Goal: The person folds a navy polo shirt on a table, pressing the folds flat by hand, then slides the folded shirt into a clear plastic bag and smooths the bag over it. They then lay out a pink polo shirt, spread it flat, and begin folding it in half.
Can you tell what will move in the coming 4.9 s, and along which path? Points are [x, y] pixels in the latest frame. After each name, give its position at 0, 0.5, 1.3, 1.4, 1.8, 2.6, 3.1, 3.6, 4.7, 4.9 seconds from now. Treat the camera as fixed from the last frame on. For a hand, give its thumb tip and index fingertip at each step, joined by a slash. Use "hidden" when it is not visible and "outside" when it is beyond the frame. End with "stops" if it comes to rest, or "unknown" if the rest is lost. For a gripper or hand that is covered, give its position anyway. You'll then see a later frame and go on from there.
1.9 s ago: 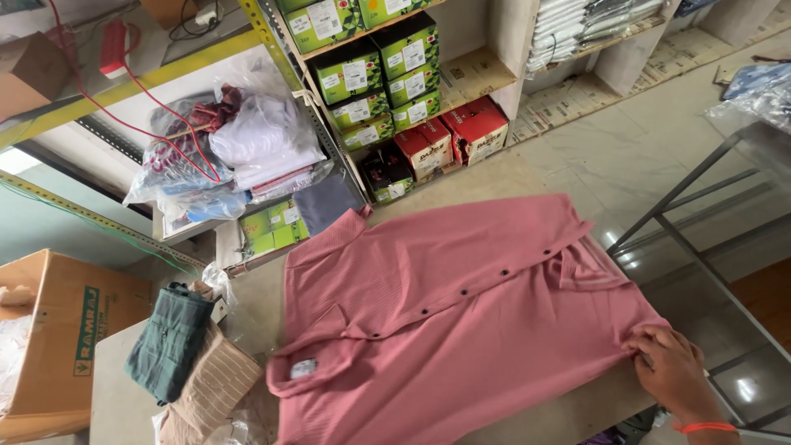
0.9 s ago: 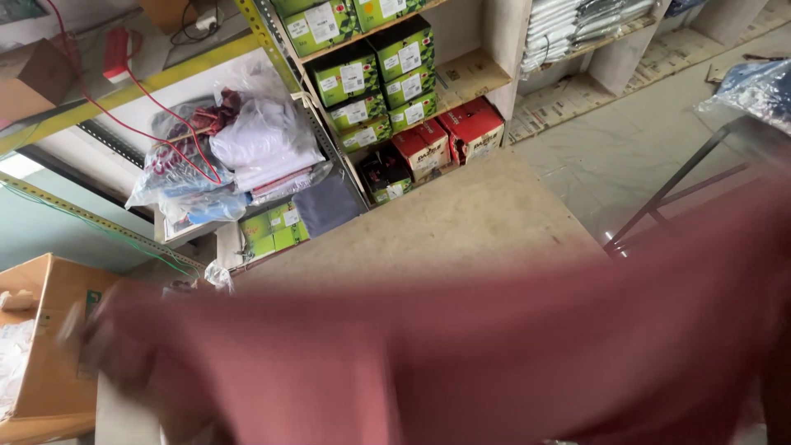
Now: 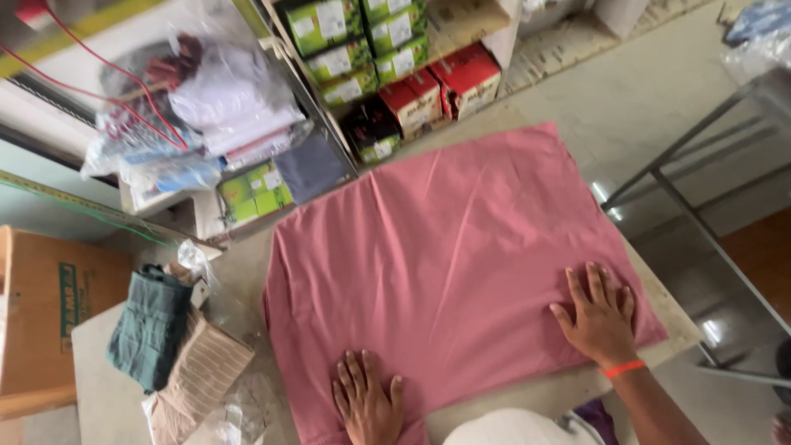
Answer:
pink polo shirt: [451, 278] [465, 295] [463, 299] [459, 295] [458, 293] [437, 274] [434, 273] [436, 276] [434, 280] [432, 285]
left hand: [399, 377]/[360, 353] [414, 432]/[376, 389] [255, 352]/[254, 355] [238, 357]/[239, 359] [309, 324]/[295, 305] [313, 309]/[282, 299] [312, 315]/[280, 302] [323, 424]/[311, 419] outside outside
right hand: [554, 310]/[571, 271] [581, 336]/[596, 297] [580, 332]/[597, 296] [579, 331]/[596, 295] [575, 328]/[592, 294] [546, 281]/[561, 248] [625, 293]/[625, 277] [624, 321]/[640, 287] [625, 326]/[678, 276] [630, 334]/[676, 277]

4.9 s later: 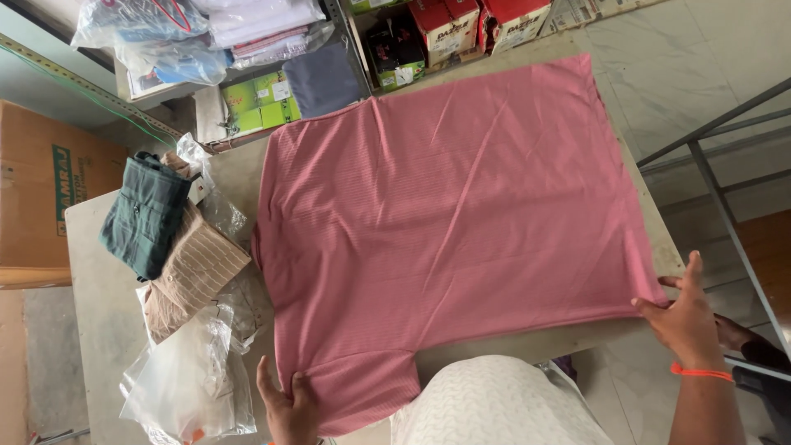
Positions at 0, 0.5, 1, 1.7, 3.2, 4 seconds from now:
pink polo shirt: [445, 222] [453, 228] [440, 228] [440, 223] [440, 185] [458, 202]
left hand: [296, 372]/[261, 359] [324, 385]/[299, 356] [316, 384]/[316, 370] [284, 367]/[285, 352] [353, 248]/[342, 234] [453, 272]/[430, 237]
right hand: [636, 301]/[700, 252] [679, 306]/[671, 299] [652, 340]/[645, 314] [669, 296]/[658, 285] [594, 210]/[621, 182] [568, 234]/[596, 203]

